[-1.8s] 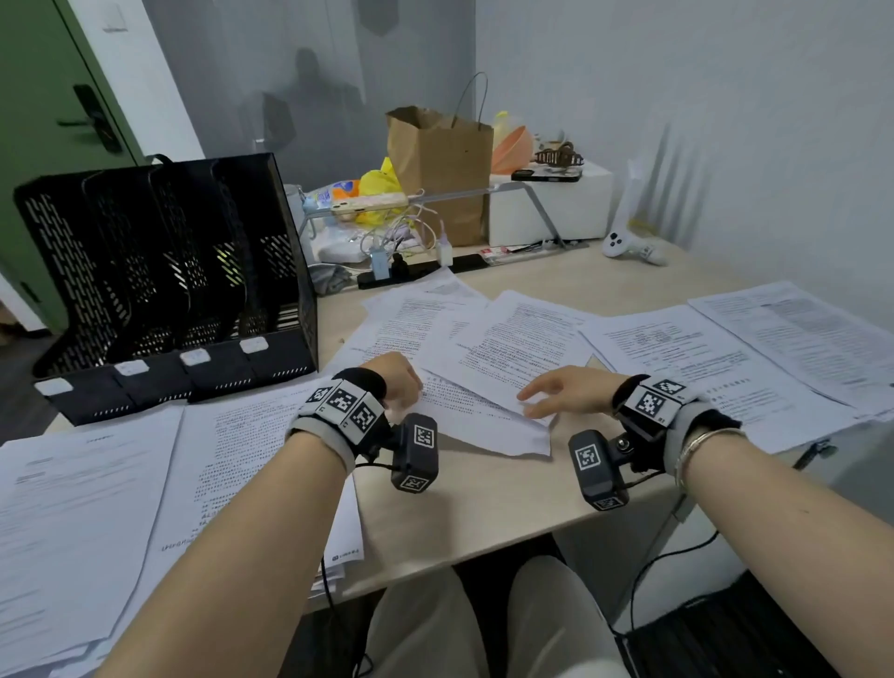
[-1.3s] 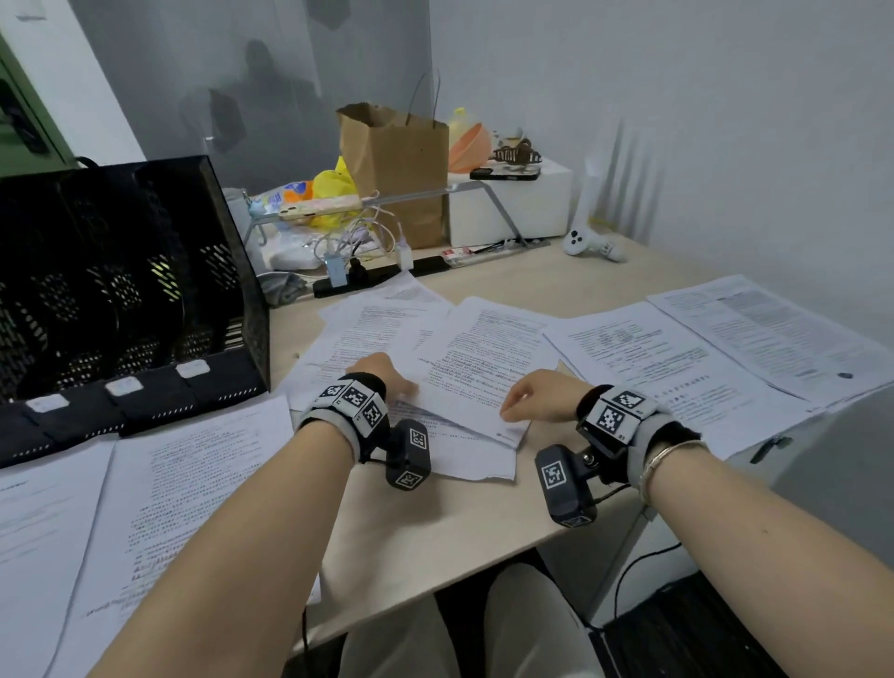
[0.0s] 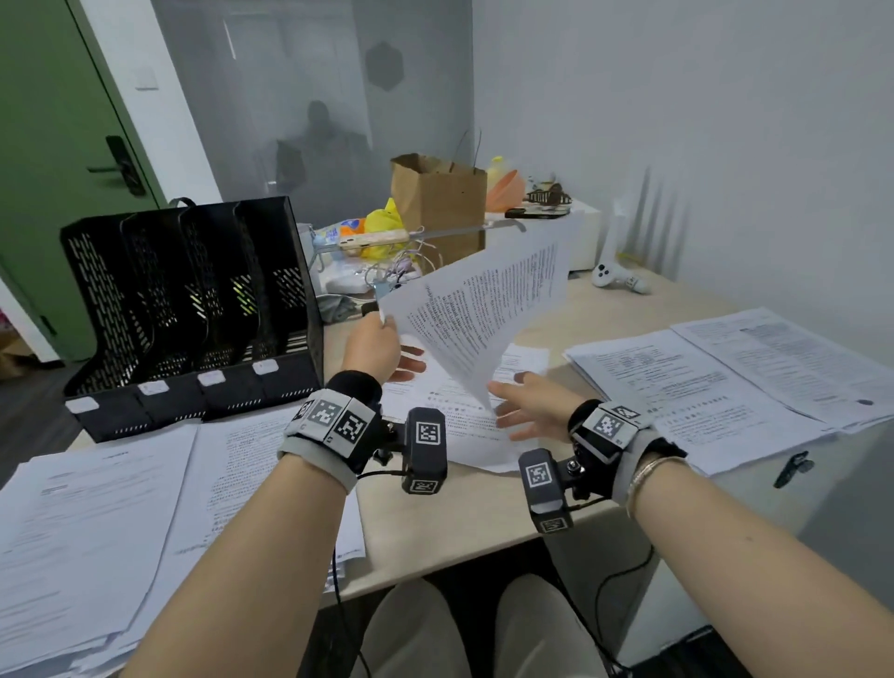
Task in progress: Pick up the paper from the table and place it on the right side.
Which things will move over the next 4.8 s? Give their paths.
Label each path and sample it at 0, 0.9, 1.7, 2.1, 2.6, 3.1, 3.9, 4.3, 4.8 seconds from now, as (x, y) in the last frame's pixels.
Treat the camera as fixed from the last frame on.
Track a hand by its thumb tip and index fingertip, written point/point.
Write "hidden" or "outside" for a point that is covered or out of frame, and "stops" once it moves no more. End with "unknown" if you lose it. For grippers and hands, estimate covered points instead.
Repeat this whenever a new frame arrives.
printed sheet with dense text: (479, 305) (444, 334) (399, 401) (420, 428) (394, 364) (305, 454) (257, 481) stops
printed sheet with bold headings: (468, 426) (468, 426) (468, 426) (468, 426) (468, 426) (468, 426) (468, 426) (463, 405) (473, 403)
left hand: (387, 318)/(402, 322) (374, 426)/(390, 390) (328, 451)/(324, 438) (346, 465)/(340, 442) (330, 427)/(303, 371) (192, 488)/(212, 465) (350, 433)/(342, 418) (411, 420)/(394, 406) (416, 419)/(407, 416)
right hand: (485, 385)/(514, 377) (524, 388)/(500, 371) (440, 382)/(434, 381) (480, 452)/(483, 442) (469, 430)/(459, 414) (368, 466)/(361, 451) (434, 431)/(438, 418) (514, 434)/(514, 420) (513, 437)/(514, 424)

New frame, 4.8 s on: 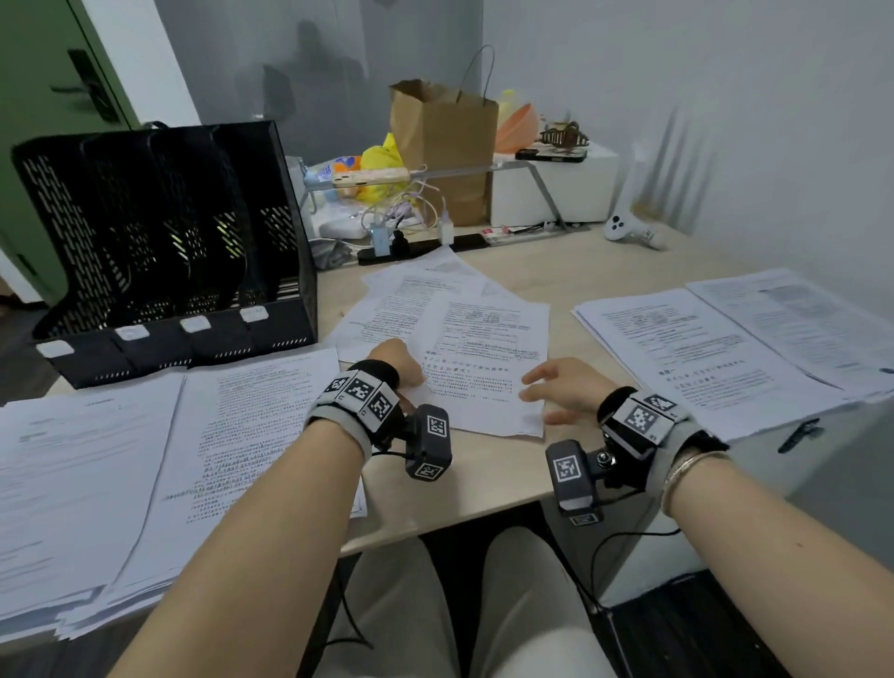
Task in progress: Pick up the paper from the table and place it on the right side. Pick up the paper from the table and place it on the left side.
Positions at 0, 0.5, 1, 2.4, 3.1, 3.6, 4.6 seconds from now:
printed sheet with bold headings: (482, 361) (420, 212) (412, 282) (664, 236) (743, 344) (694, 336) (694, 336)
printed sheet with dense text: (391, 315) (391, 315) (391, 315) (391, 315) (391, 315) (391, 315) (417, 288)
left hand: (417, 375)/(407, 371) (353, 281)/(356, 269) (361, 365)/(371, 341) (583, 303)/(603, 265) (709, 398)/(682, 366) (688, 408)/(655, 378) (461, 369)/(414, 333)
right hand: (520, 397)/(521, 383) (498, 322)/(502, 340) (480, 349)/(474, 332) (721, 326)/(709, 311) (804, 397)/(785, 384) (778, 355)/(783, 337) (501, 338)/(507, 327)

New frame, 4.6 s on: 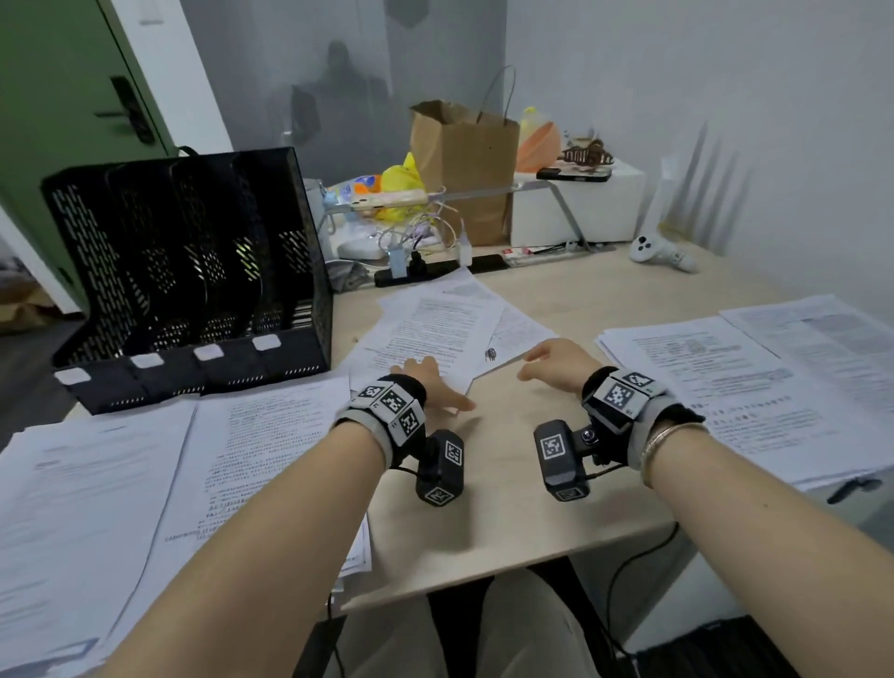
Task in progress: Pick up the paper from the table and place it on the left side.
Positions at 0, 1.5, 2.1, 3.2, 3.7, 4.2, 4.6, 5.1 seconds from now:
printed sheet with dense text: (426, 338) (463, 338) (515, 372) (511, 385) (502, 401) (518, 397) (577, 314) (549, 269)
two-column sheet with dark emblem: (506, 324) (590, 295) (667, 222) (420, 292) (345, 284) (360, 300) (432, 350) (534, 405)
left hand: (476, 405)/(428, 364) (504, 372)/(502, 370) (496, 415)/(497, 409) (384, 334)/(381, 322) (321, 329)/(310, 309) (332, 340)/(321, 318) (385, 356)/(389, 342) (486, 306)/(413, 237)
right hand: (519, 373)/(526, 360) (651, 319)/(653, 312) (739, 278)/(730, 279) (563, 416)/(572, 398) (554, 410)/(575, 385) (575, 440)/(600, 424) (664, 308)/(654, 305) (650, 246)/(641, 234)

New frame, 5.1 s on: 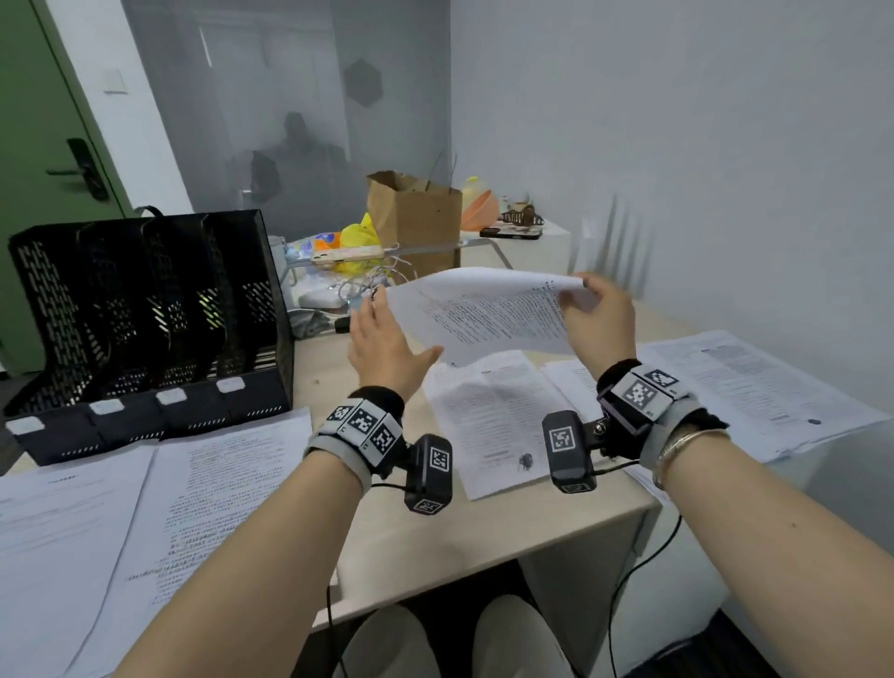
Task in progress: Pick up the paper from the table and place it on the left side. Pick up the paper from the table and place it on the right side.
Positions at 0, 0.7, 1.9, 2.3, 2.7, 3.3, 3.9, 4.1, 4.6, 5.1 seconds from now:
printed sheet with dense text: (489, 310) (373, 278) (221, 514) stops
two-column sheet with dark emblem: (496, 419) (496, 419) (496, 419) (496, 419) (496, 419) (482, 437) (493, 425) (463, 363) (586, 278) (762, 316)
left hand: (436, 342)/(372, 285) (289, 306)/(297, 317) (115, 530)/(92, 490) (228, 533)/(220, 529) (331, 464)/(318, 452) (440, 445)/(423, 435) (441, 438)/(447, 434) (413, 408)/(426, 383) (543, 355)/(557, 325) (690, 366)/(700, 342)
right hand: (560, 289)/(553, 280) (460, 337)/(488, 317) (311, 492)/(314, 486) (304, 497)/(314, 478) (418, 421)/(425, 398) (535, 442)/(551, 416) (554, 458)/(548, 424) (559, 410)/(555, 390) (620, 378)/(611, 370) (770, 387)/(763, 375)

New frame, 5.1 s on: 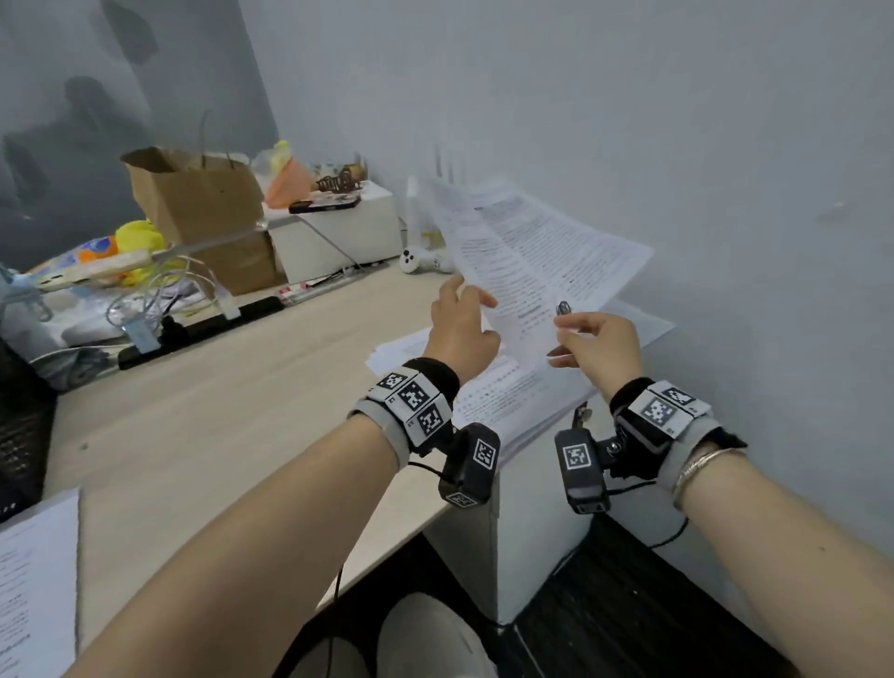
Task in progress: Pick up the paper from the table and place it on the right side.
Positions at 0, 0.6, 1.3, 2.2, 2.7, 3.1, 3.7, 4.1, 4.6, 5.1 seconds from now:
printed sheet with bold headings: (496, 391) (496, 391) (468, 361) (433, 358) (405, 333) (405, 324) (407, 334) stops
printed sheet with dense text: (31, 594) (31, 594) (31, 594) (31, 594) (31, 594) (31, 594) (31, 594) (31, 594) (31, 594) (160, 538)
two-column sheet with dark emblem: (538, 266) (569, 316) (574, 317) (548, 310) (503, 289) (500, 282) (455, 330) stops
paper stack with dense text: (31, 598) (31, 598) (31, 598) (31, 598) (31, 598) (31, 598) (31, 598) (31, 598) (31, 598) (95, 598)
paper stack with bold headings: (496, 398) (496, 398) (476, 361) (436, 362) (407, 337) (408, 329) (411, 339) stops
paper stack with two-column print: (643, 326) (643, 326) (575, 323) (549, 315) (504, 294) (503, 287) (459, 336) stops
left hand: (485, 331)/(492, 303) (547, 420)/(519, 384) (545, 439)/(512, 389) (480, 426)/(464, 399) (429, 385)/(425, 370) (448, 367)/(418, 334) (245, 430)/(200, 388) outside outside outside
right hand: (562, 333)/(556, 322) (622, 353)/(614, 346) (602, 371)/(613, 356) (552, 372)/(563, 364) (499, 353)/(505, 340) (488, 358)/(494, 324) (316, 436)/(314, 384) (54, 600)/(52, 519) outside outside

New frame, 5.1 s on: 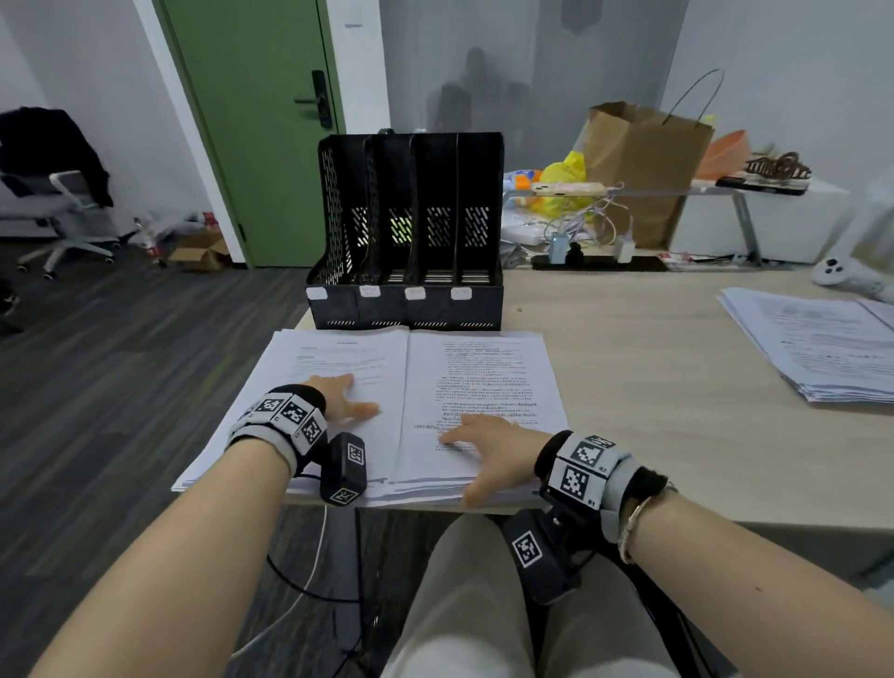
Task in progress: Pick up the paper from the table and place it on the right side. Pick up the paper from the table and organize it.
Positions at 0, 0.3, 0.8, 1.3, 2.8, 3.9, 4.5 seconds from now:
printed sheet with dense text: (482, 398) (532, 395) (648, 399) (654, 398) (637, 358) (660, 342) (657, 332)
paper stack with faint print: (314, 405) (387, 398) (509, 401) (516, 400) (492, 404) (516, 399) (519, 414)
paper stack with dense text: (482, 408) (531, 407) (646, 411) (652, 409) (636, 364) (659, 347) (660, 338)
left hand: (378, 405)/(344, 376) (427, 426)/(403, 375) (565, 440)/(515, 398) (552, 447)/(504, 387) (535, 452)/(515, 388) (575, 435)/(540, 383) (523, 393)/(495, 369)
right hand: (464, 501)/(441, 434) (546, 496)/(510, 434) (633, 510)/(606, 431) (662, 482)/(622, 435) (700, 405)/(645, 397) (681, 391)/(668, 361) (669, 378)/(660, 357)

